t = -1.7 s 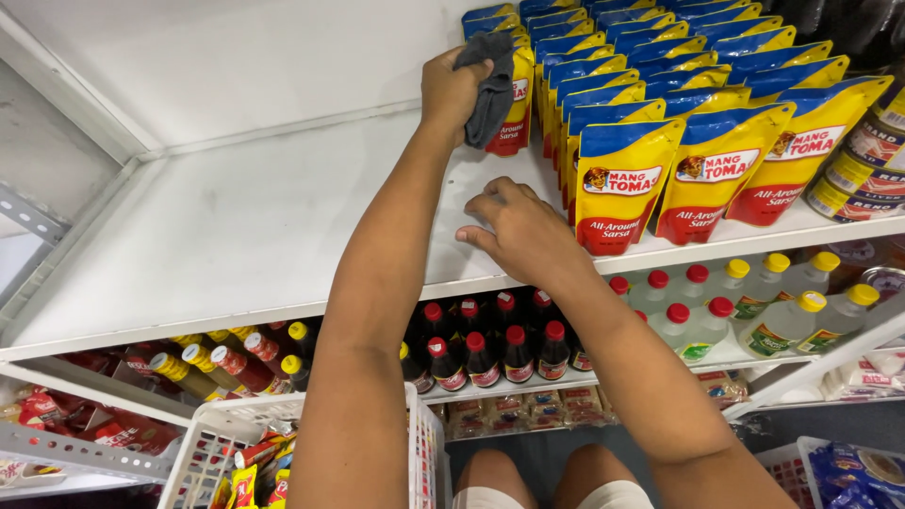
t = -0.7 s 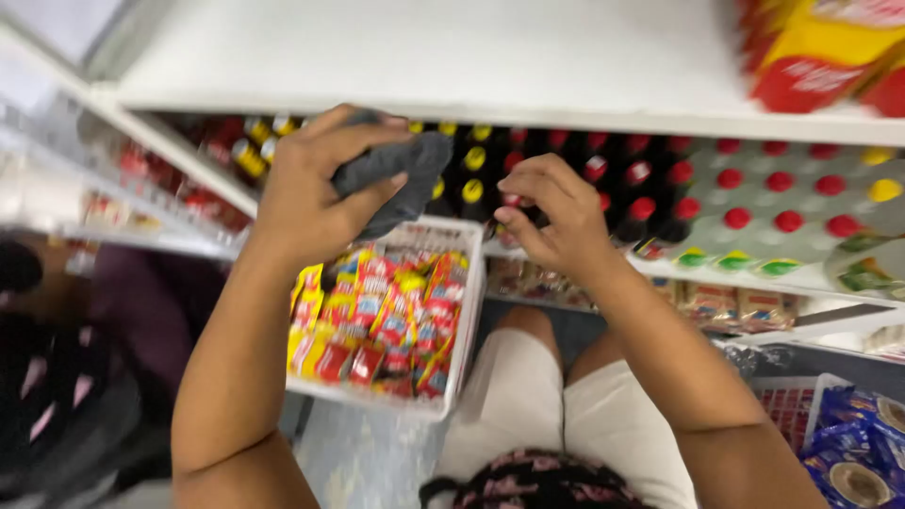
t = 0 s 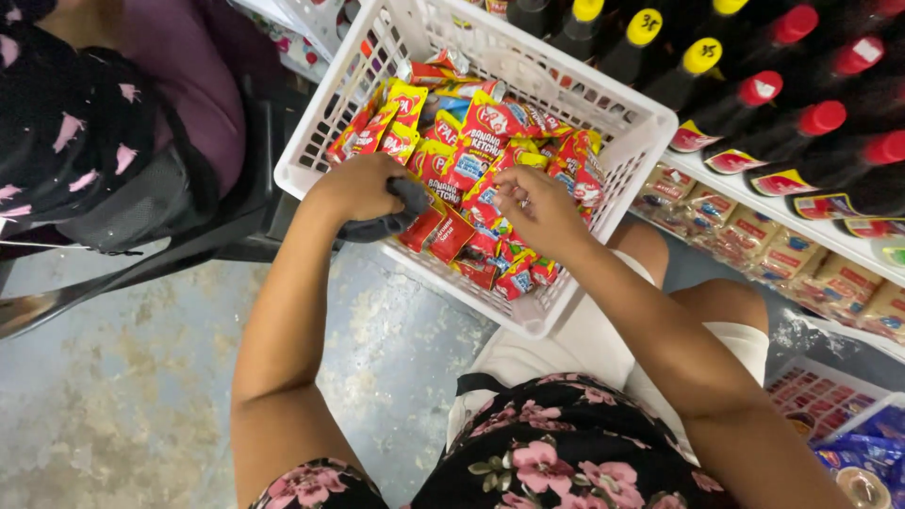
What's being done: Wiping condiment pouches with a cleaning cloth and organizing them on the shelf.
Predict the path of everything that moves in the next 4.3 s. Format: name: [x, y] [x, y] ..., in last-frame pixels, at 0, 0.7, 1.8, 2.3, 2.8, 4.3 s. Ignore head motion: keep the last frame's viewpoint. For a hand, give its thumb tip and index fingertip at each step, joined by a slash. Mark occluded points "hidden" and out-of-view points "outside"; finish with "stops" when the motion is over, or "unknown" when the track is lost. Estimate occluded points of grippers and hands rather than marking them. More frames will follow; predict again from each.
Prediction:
dark grey cleaning cloth: [389, 212] [417, 213] [786, 350] [874, 331] [873, 370] outside
yellow Mang Tomas sauce pouch: [420, 219] [427, 222] [840, 224] outside outside outside
left hand: [395, 205]/[407, 181] [408, 220]/[423, 197] [754, 361]/[820, 342] [816, 357]/outside [823, 371]/outside outside
right hand: [496, 198]/[498, 183] [493, 194]/[491, 190] outside/[859, 155] outside outside outside

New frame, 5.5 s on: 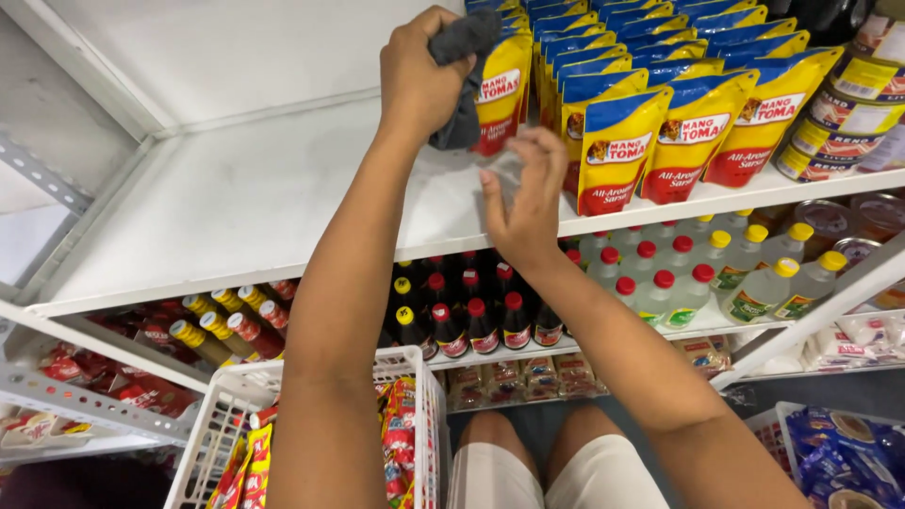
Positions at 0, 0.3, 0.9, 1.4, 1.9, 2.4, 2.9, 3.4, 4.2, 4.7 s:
dark grey cleaning cloth: [464, 73] [489, 60] [489, 54] [311, 223] outside outside outside [365, 414] [435, 366] [440, 404]
yellow Mang Tomas sauce pouch: [499, 91] [521, 76] [522, 78] [480, 155] hidden hidden hidden hidden hidden hidden
yellow Mang Tomas sauce pouch: outside outside outside outside outside outside outside [377, 490] [480, 403] [510, 341]
left hand: [471, 57]/[463, 35] [499, 39]/[487, 23] [500, 45]/[487, 18] [320, 223]/[298, 196] outside outside outside [383, 433]/[356, 394] [437, 373]/[423, 347] [452, 409]/[449, 376]
right hand: [486, 169]/[512, 142] [479, 177]/[495, 150] [471, 185]/[492, 157] [428, 276]/[441, 257] [328, 505]/[327, 492] [338, 502]/[338, 487] outside/[306, 480] [430, 400]/[386, 407] [494, 346]/[451, 351] [544, 302]/[516, 307]

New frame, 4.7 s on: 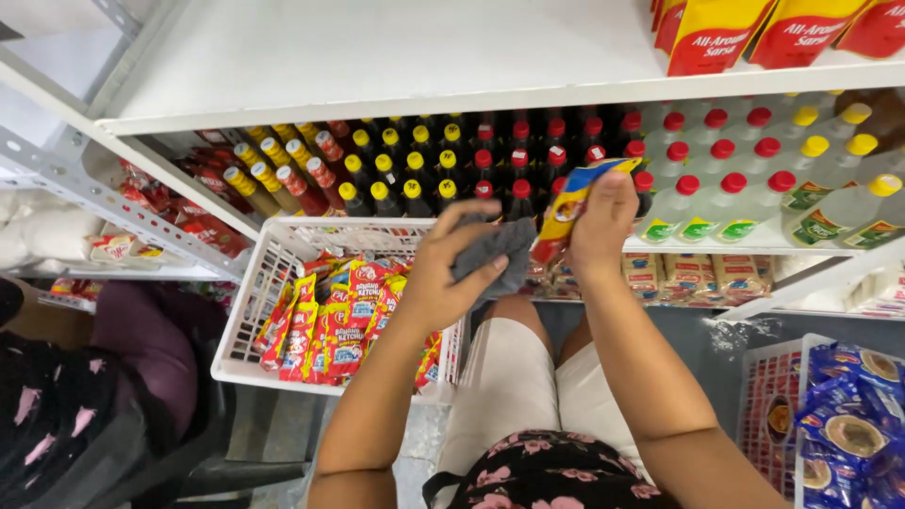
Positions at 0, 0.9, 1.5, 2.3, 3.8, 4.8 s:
dark grey cleaning cloth: [493, 257] outside outside [394, 188] [286, 356] [432, 306]
yellow Mang Tomas sauce pouch: [573, 209] outside outside hidden hidden hidden
left hand: [506, 263]/[507, 232] outside outside [398, 192]/[392, 174] [277, 353]/[272, 342] [441, 323]/[434, 289]
right hand: [618, 173]/[581, 179] [619, 12]/outside [614, 21]/[632, 2] [475, 193]/[485, 163] [399, 394]/[401, 394] [474, 272]/[431, 258]

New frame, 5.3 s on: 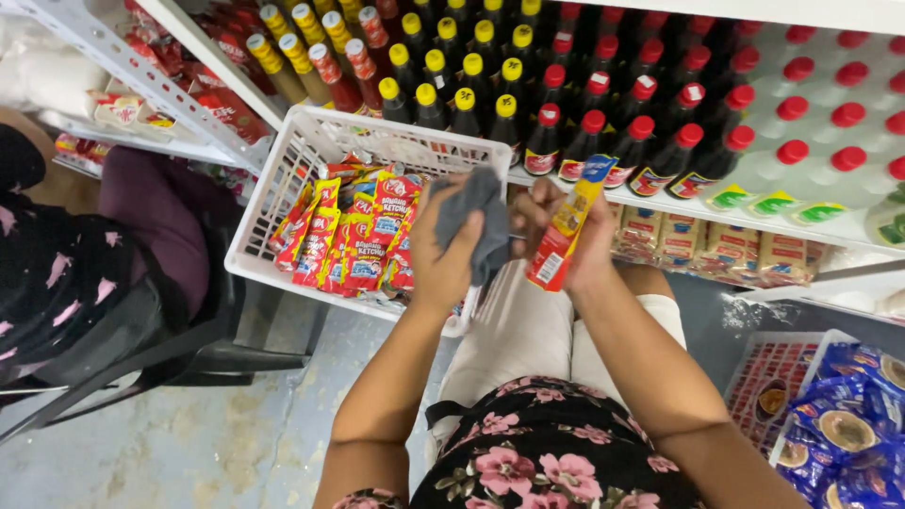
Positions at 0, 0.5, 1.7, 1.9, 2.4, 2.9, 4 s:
dark grey cleaning cloth: [474, 222] [572, 247] outside outside outside outside [294, 270]
yellow Mang Tomas sauce pouch: [570, 223] [621, 216] outside outside outside outside hidden
left hand: [490, 224]/[483, 197] [575, 264]/[578, 225] outside outside outside outside [337, 237]/[333, 234]
right hand: [601, 176]/[546, 202] [649, 174]/[590, 196] [836, 11]/outside [844, 21]/[865, 4] [830, 42]/[830, 29] [805, 43]/[807, 29] [364, 196]/[366, 188]

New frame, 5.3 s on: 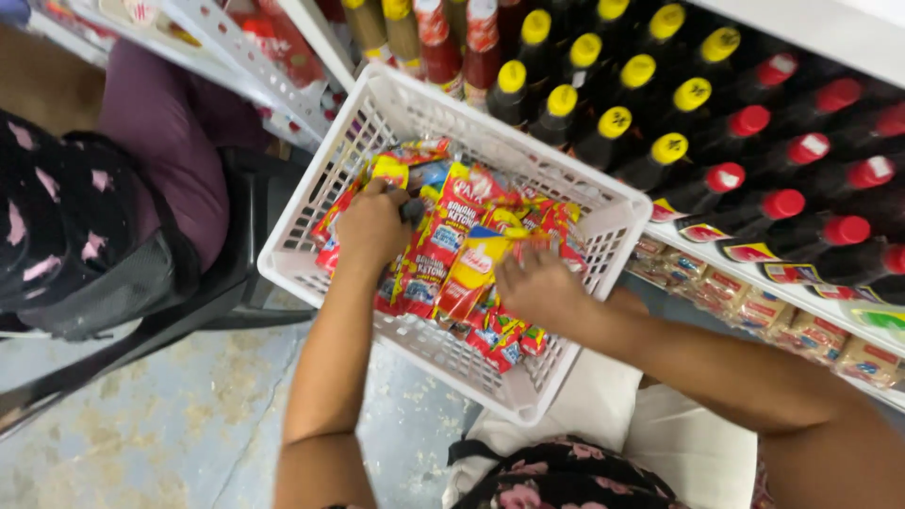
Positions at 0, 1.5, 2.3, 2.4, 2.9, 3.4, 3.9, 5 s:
dark grey cleaning cloth: [407, 209] [823, 368] outside outside outside outside outside outside
yellow Mang Tomas sauce pouch: [472, 271] [744, 260] [851, 329] outside outside outside hidden outside
left hand: [412, 215]/[410, 198] [824, 392]/[898, 355] outside outside outside outside unknown
right hand: [516, 283]/[510, 259] [779, 317]/[720, 274] outside/[863, 317] outside outside outside outside outside

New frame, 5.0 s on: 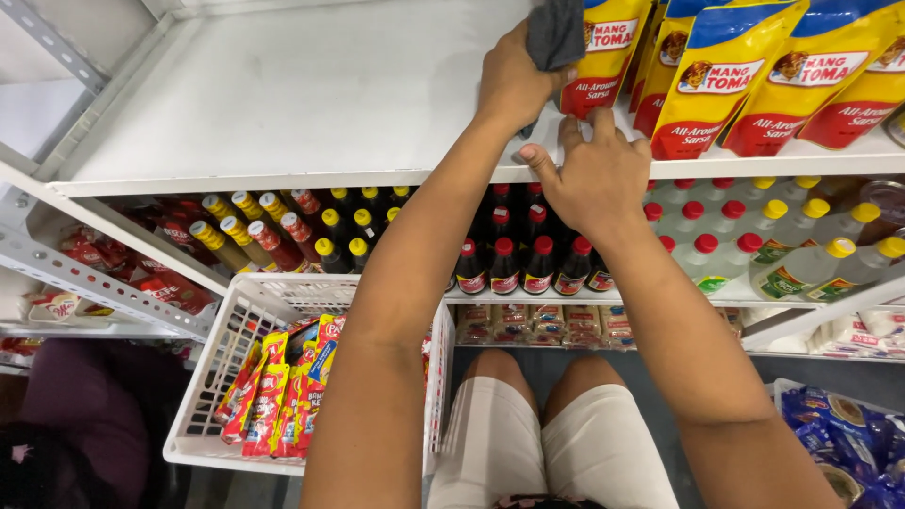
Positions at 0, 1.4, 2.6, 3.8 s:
dark grey cleaning cloth: [554, 37] [267, 369] [261, 379] [521, 400]
yellow Mang Tomas sauce pouch: [604, 48] hidden hidden [572, 143]
yellow Mang Tomas sauce pouch: [331, 411] [331, 411] [401, 353] [530, 339]
left hand: [574, 73]/[554, 29] [276, 370]/[274, 358] [270, 381]/[248, 360] [528, 426]/[537, 383]
right hand: [524, 149]/[571, 120] [353, 399]/[351, 375] [423, 329]/[386, 336] [578, 333]/[529, 297]

